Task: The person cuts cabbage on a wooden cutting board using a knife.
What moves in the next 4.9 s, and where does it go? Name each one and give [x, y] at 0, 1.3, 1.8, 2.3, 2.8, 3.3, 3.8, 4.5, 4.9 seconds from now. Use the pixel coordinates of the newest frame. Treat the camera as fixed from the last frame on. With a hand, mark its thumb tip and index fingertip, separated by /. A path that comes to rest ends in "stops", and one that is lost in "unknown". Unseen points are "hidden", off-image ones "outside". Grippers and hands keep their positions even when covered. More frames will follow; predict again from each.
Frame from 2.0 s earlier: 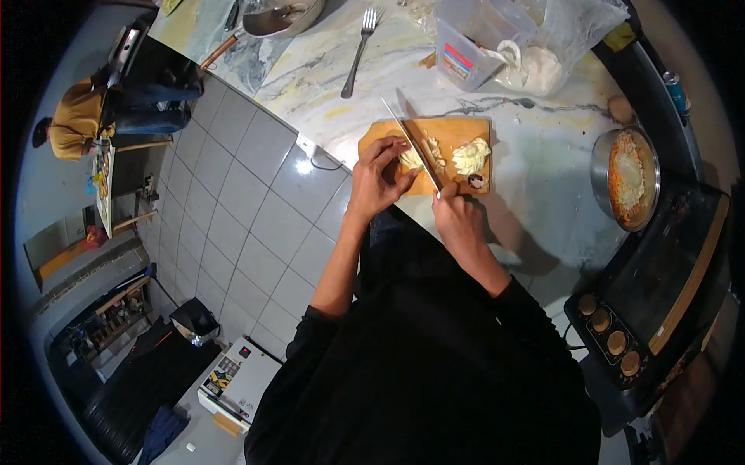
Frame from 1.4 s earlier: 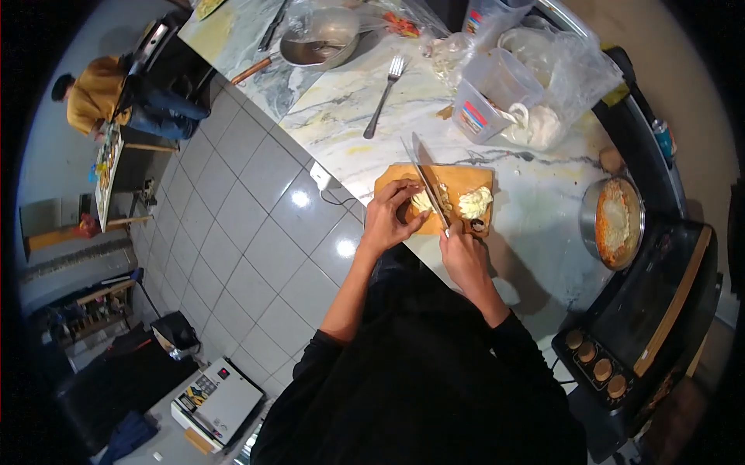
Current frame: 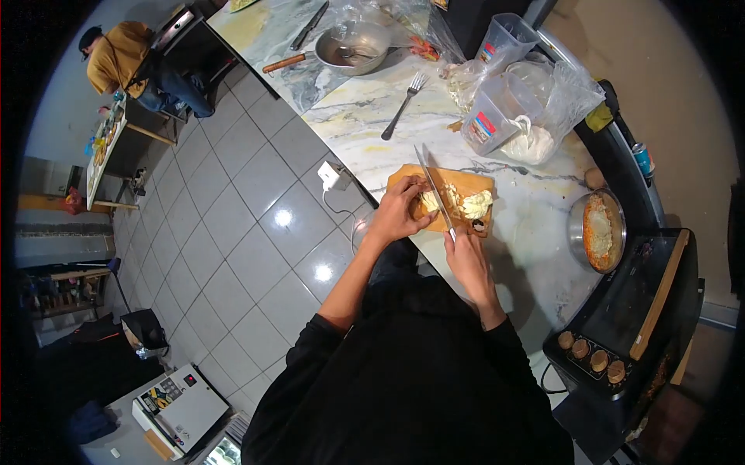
long kitchen knife: [438, 199] [434, 202] [449, 204] [455, 202] [441, 207] [439, 203] stops
right hand: [447, 232]/[454, 238] [443, 236]/[452, 242] [459, 241]/[469, 245] [463, 240]/[471, 244] [447, 245]/[455, 248] [442, 240]/[449, 244] [439, 236]/[449, 242] [440, 236]/[447, 242] [441, 237]/[443, 242]

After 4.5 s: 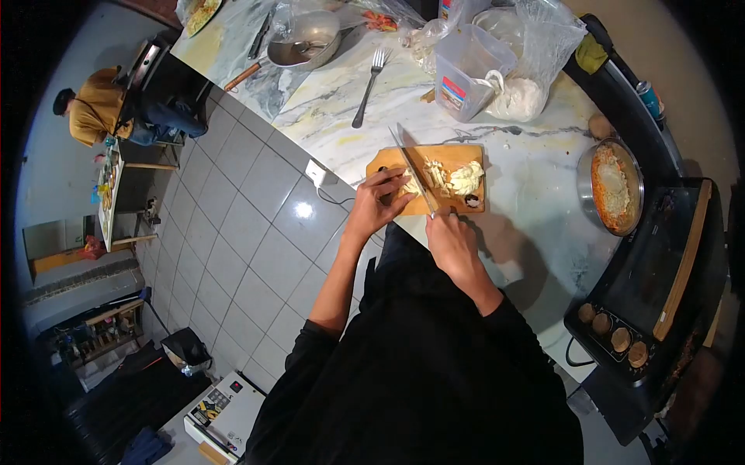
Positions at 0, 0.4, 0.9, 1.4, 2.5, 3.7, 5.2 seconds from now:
long kitchen knife: [417, 183] [418, 183] [416, 180] [418, 183] [413, 176] [413, 174] [431, 192]
right hand: [428, 221]/[438, 225] [429, 222]/[434, 226] [427, 216]/[439, 222] [434, 219]/[443, 224] [426, 217]/[432, 225] [433, 216]/[434, 214] [446, 224]/[459, 225]

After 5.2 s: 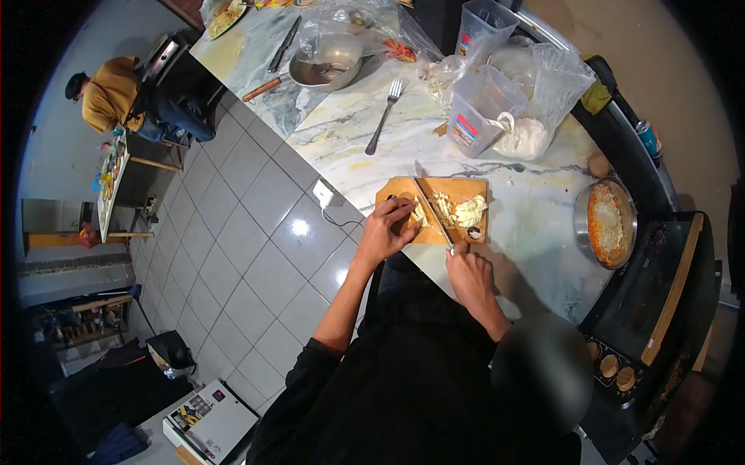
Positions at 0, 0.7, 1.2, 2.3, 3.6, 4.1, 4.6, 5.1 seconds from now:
long kitchen knife: [436, 222] [423, 211] [423, 211] [423, 212] [424, 217] [430, 212] [437, 209] [444, 209]
left hand: [418, 225]/[415, 205] [418, 225]/[414, 206] [418, 225]/[414, 206] [417, 224]/[413, 207] [418, 221]/[412, 203] [417, 227]/[412, 207] [419, 227]/[414, 204] [420, 207]/[419, 193]
right hand: [448, 253]/[461, 255] [433, 248]/[446, 249] [436, 249]/[448, 251] [433, 251]/[445, 255] [434, 258]/[447, 253] [439, 250]/[450, 252] [443, 251]/[453, 251] [452, 249]/[463, 239]

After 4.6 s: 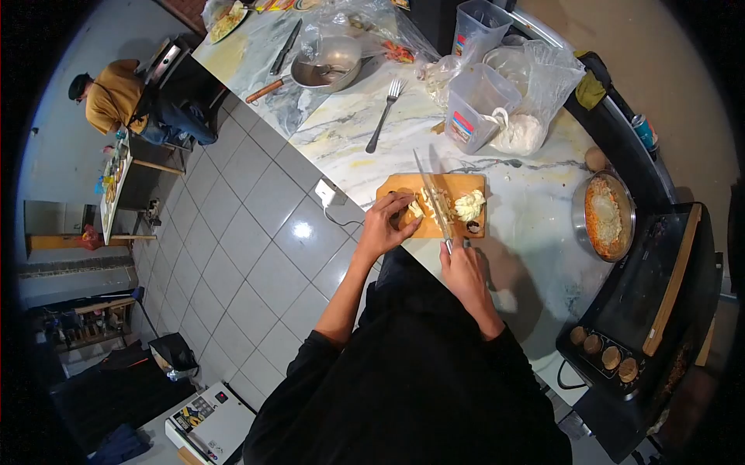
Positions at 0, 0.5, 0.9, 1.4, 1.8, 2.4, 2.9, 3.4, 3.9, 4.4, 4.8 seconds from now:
left hand: [418, 221]/[414, 199] [419, 202]/[418, 188] [422, 202]/[418, 193] [421, 203]/[418, 195] [418, 201]/[414, 191] [420, 205]/[419, 194] [419, 208]/[415, 194] [418, 205]/[418, 195] stops
right hand: [442, 244]/[452, 245] [451, 242]/[462, 233] [444, 246]/[455, 245] [440, 245]/[451, 246] [442, 241]/[451, 244] [445, 246]/[454, 248] [439, 247]/[448, 251] [438, 244]/[445, 246] [446, 255]/[456, 256] [440, 246]/[452, 245] [445, 252]/[455, 256]

